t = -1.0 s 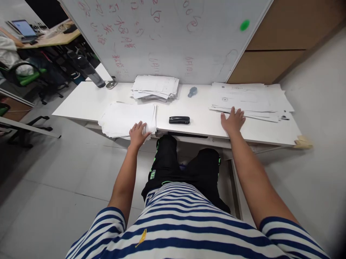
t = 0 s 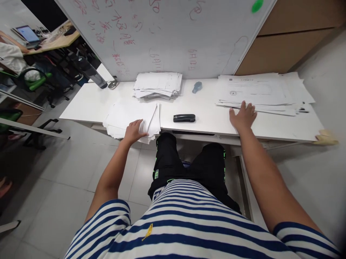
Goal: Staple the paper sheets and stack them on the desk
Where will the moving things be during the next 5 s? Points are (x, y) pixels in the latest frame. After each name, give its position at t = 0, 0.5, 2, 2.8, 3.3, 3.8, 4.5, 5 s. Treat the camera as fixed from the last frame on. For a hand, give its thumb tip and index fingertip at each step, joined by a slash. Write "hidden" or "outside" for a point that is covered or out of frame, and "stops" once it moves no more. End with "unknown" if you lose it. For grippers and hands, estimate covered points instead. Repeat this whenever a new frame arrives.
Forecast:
set of white paper sheets: (134, 119) (133, 119) (199, 136) (232, 105) (225, 109) (237, 129) (223, 138) (217, 141)
left hand: (147, 133)/(142, 120) (144, 127)/(143, 122) (169, 130)/(166, 126) (202, 115)/(199, 113) (202, 119)/(198, 116) (190, 116)/(186, 110) (184, 120)/(182, 115) (187, 104)/(187, 104)
right hand: (231, 110)/(244, 102) (231, 109)/(244, 102) (235, 137)/(227, 135) (251, 121)/(248, 121) (239, 131)/(236, 131) (243, 150)/(245, 148) (240, 158)/(239, 153) (237, 153)/(233, 152)

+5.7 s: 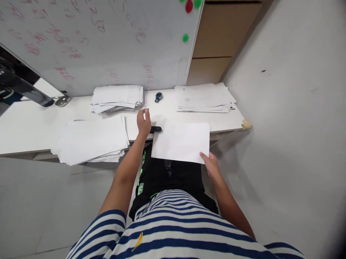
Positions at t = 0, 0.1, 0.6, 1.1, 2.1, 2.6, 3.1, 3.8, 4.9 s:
set of white paper sheets: (182, 142) (185, 140) (206, 136) (203, 122) (196, 94) (200, 96) stops
set of white paper sheets: (92, 140) (92, 140) (92, 140) (92, 140) (92, 140) (92, 140) (92, 140) (99, 139) (98, 140)
left hand: (146, 111)/(149, 110) (151, 122)/(151, 121) (153, 126)/(149, 125) (152, 127)/(149, 126) (153, 128)/(149, 127) (150, 126)/(144, 120) (125, 142)/(115, 136) (112, 139)/(111, 137) (111, 137)/(107, 139)
right hand: (199, 152)/(199, 150) (205, 147)/(206, 145) (226, 151)/(229, 150) unknown

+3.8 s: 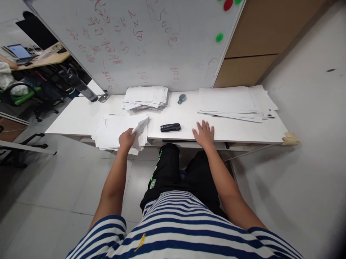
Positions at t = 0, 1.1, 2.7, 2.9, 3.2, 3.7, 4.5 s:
set of white paper sheets: (125, 131) (124, 131) (181, 160) (185, 155) (199, 135) (212, 114) (211, 114)
left hand: (135, 132)/(134, 131) (135, 131)/(132, 132) (161, 155)/(157, 155) (163, 159)/(163, 159) (163, 132)/(162, 129) (186, 119)/(187, 119) (190, 116)/(189, 115)
right hand: (194, 129)/(197, 122) (193, 129)/(196, 123) (205, 157)/(201, 156) (213, 158)/(210, 155) (226, 136)/(224, 131) (230, 122)/(229, 123) (226, 126)/(226, 124)

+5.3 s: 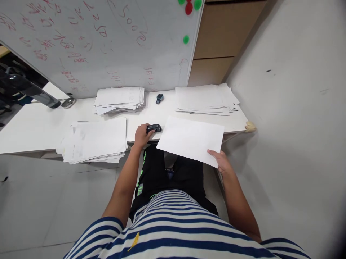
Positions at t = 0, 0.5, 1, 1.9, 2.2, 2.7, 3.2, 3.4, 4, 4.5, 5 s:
set of white paper sheets: (191, 140) (177, 142) (180, 139) (202, 139) (203, 136) (205, 96) (195, 99) stops
set of white paper sheets: (96, 140) (96, 140) (96, 140) (96, 140) (96, 140) (96, 140) (96, 140) (96, 140) (96, 140) (98, 139) (119, 127)
left hand: (153, 130)/(150, 126) (153, 132)/(152, 128) (164, 118)/(158, 114) (153, 132)/(150, 125) (153, 132)/(150, 125) (153, 133)/(150, 125) (154, 132)/(150, 126) (152, 138)/(143, 127) (123, 151)/(121, 144) (122, 150)/(121, 144) (101, 143)/(102, 138)
right hand: (206, 151)/(207, 148) (193, 147)/(192, 145) (195, 145)/(196, 144) (224, 150)/(224, 148) (222, 151)/(223, 150) (223, 104)/(223, 101) (183, 125)/(187, 117) (184, 124)/(191, 116) (184, 124)/(191, 116) (183, 124)/(191, 116) (176, 127)/(180, 122)

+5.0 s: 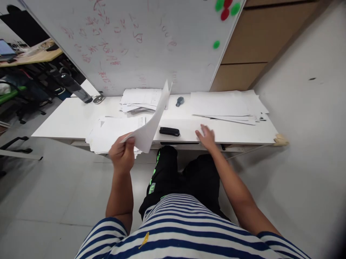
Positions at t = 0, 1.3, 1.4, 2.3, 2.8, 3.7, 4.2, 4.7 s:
set of white paper sheets: (149, 124) (192, 130) (195, 128) (185, 111) (199, 113) (211, 146) (198, 147) (196, 147)
left hand: (132, 136)/(132, 132) (157, 137)/(155, 141) (159, 135)/(157, 136) (163, 120)/(160, 120) (164, 117)/(165, 119) (169, 129)/(169, 126) (172, 128)/(171, 126) (184, 121)/(181, 115)
right hand: (196, 131)/(199, 126) (216, 148)/(213, 146) (220, 147)/(217, 145) (204, 121)/(202, 122) (223, 130)/(222, 132) (231, 155)/(232, 155) (218, 151)/(218, 152) (210, 160)/(210, 159)

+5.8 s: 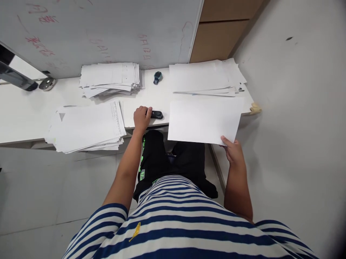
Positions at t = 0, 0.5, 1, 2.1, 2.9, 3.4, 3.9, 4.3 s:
set of white paper sheets: (203, 122) (201, 90) (200, 78) stops
set of white sheets with printed edge: (90, 127) (90, 127) (90, 127) (90, 127) (105, 128) (155, 140) (160, 141) (170, 143)
left hand: (150, 108)/(149, 114) (150, 108)/(149, 115) (149, 108)/(149, 114) (123, 135)/(118, 129) (123, 138)/(124, 131) (172, 159)/(172, 147) (138, 147)/(137, 149) (142, 156)/(140, 158)
right hand: (221, 136)/(223, 135) (217, 111)/(221, 110) (210, 92)/(220, 82) (193, 109)/(195, 103) (188, 109)/(189, 106) (171, 139)/(167, 138) (179, 138)/(178, 138) (194, 135)/(192, 138)

